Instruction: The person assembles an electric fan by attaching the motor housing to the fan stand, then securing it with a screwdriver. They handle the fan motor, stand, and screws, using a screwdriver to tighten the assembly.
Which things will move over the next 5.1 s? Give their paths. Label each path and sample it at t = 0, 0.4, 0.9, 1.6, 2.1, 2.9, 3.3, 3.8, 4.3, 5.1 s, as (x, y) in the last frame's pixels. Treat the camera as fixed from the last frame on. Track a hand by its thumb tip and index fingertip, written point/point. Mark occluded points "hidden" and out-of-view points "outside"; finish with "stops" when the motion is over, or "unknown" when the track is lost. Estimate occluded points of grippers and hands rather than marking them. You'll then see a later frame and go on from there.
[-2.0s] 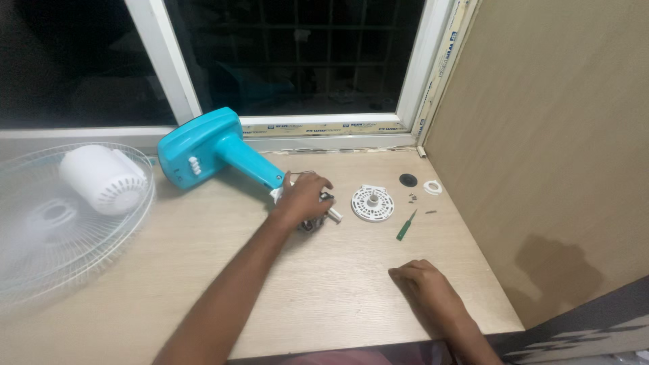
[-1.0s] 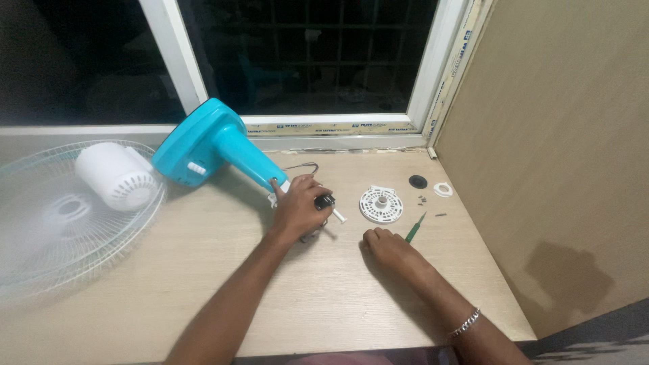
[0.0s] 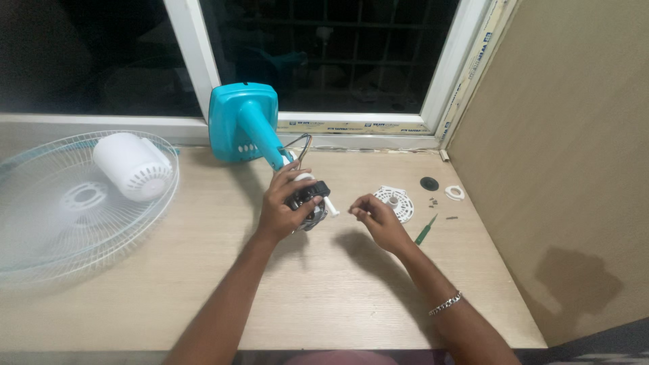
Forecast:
turquoise fan stand with motor: (264, 138) (263, 140) (269, 140) (271, 140) (271, 141) (271, 140) (272, 140) (274, 133) (275, 140) (253, 165)
left hand: (319, 200)/(316, 183) (331, 199)/(328, 182) (349, 201)/(340, 182) (348, 204)/(339, 189) (350, 204)/(340, 189) (352, 205)/(344, 192) (351, 204)/(343, 196) (313, 158)/(301, 142) (282, 153)/(280, 155) (279, 167)/(277, 167)

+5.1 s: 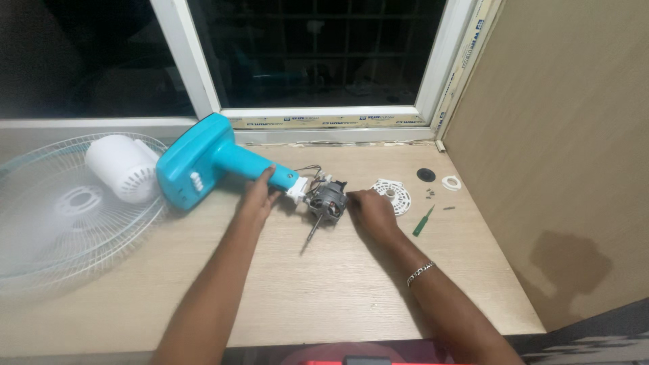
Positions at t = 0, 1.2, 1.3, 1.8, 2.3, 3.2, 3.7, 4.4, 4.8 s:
turquoise fan stand with motor: (245, 166) (235, 180) (235, 181) (231, 179) (237, 184) (242, 180) (244, 178) (241, 177) (235, 183)
round white perforated motor cover: (390, 197) (383, 184) (379, 185) (341, 211) (338, 198) (340, 198) (343, 196) (336, 186) (343, 189)
left hand: (273, 167)/(271, 167) (317, 236)/(320, 222) (324, 232)/(324, 226) (324, 200)/(321, 195) (335, 193)/(317, 159) (329, 197)/(330, 186) (326, 201)/(315, 190) (333, 199)/(323, 194) (332, 216)/(310, 172)
right hand: (347, 200)/(345, 199) (378, 192)/(388, 181) (371, 197)/(381, 182) (343, 226)/(350, 206) (341, 216)/(345, 199) (343, 210)/(344, 200) (340, 218)/(347, 202) (347, 202)/(347, 195) (347, 192)/(348, 186)

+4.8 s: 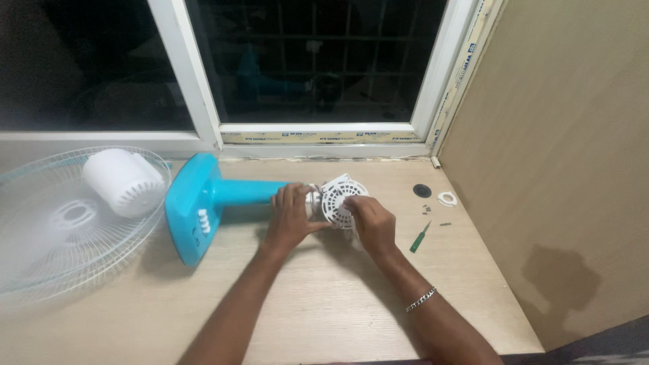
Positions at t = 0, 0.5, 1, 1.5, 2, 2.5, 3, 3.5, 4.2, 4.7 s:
turquoise fan stand with motor: (237, 194) (239, 195) (231, 206) stops
round white perforated motor cover: (344, 202) (345, 206) (342, 212) stops
left hand: (333, 228)/(311, 184) (308, 208)/(314, 191) (313, 242)/(320, 183) (341, 245)/(354, 190) (346, 243)/(336, 195) (341, 213)/(341, 202) (348, 216)/(345, 209) (346, 217)/(344, 211) stops
right hand: (347, 205)/(349, 199) (348, 203)/(350, 196) (346, 204)/(345, 196) (346, 204)/(347, 197) (347, 205)/(348, 197) (348, 211)/(349, 202) (347, 261)/(351, 198) (331, 251)/(352, 196) (332, 250)/(348, 201) (381, 203)/(391, 183)

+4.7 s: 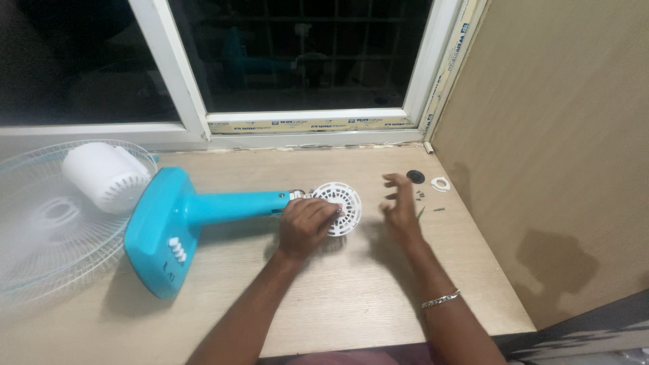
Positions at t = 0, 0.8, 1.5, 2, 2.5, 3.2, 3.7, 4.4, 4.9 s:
small metal screw: (419, 199) (418, 197) (417, 196) (383, 178) (340, 194) (336, 199) stops
right hand: (376, 197)/(386, 176) (422, 202)/(422, 202) (421, 192)/(420, 200) (385, 181)/(384, 177) (346, 197)/(342, 192) (340, 203)/(338, 197) stops

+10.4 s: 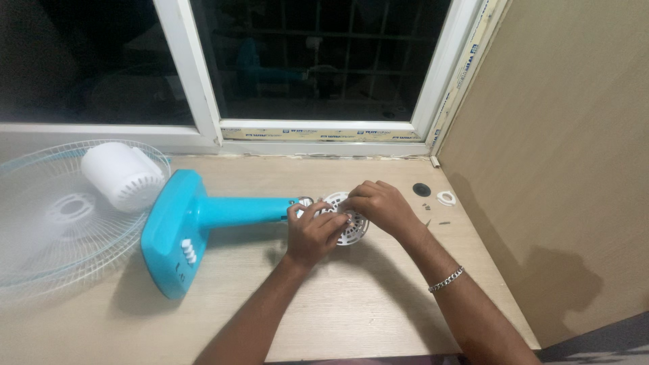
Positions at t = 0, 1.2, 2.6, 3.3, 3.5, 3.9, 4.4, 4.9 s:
small metal screw: (425, 205) (425, 205) (425, 205) (425, 203) (425, 203) (420, 201) (408, 192) (366, 215)
right hand: (348, 207)/(346, 204) (347, 213)/(348, 206) (434, 208)/(441, 200) (427, 205)/(425, 204) (427, 206)/(424, 209) (427, 203)/(425, 205) (407, 195)/(407, 198) (368, 217)/(365, 208)

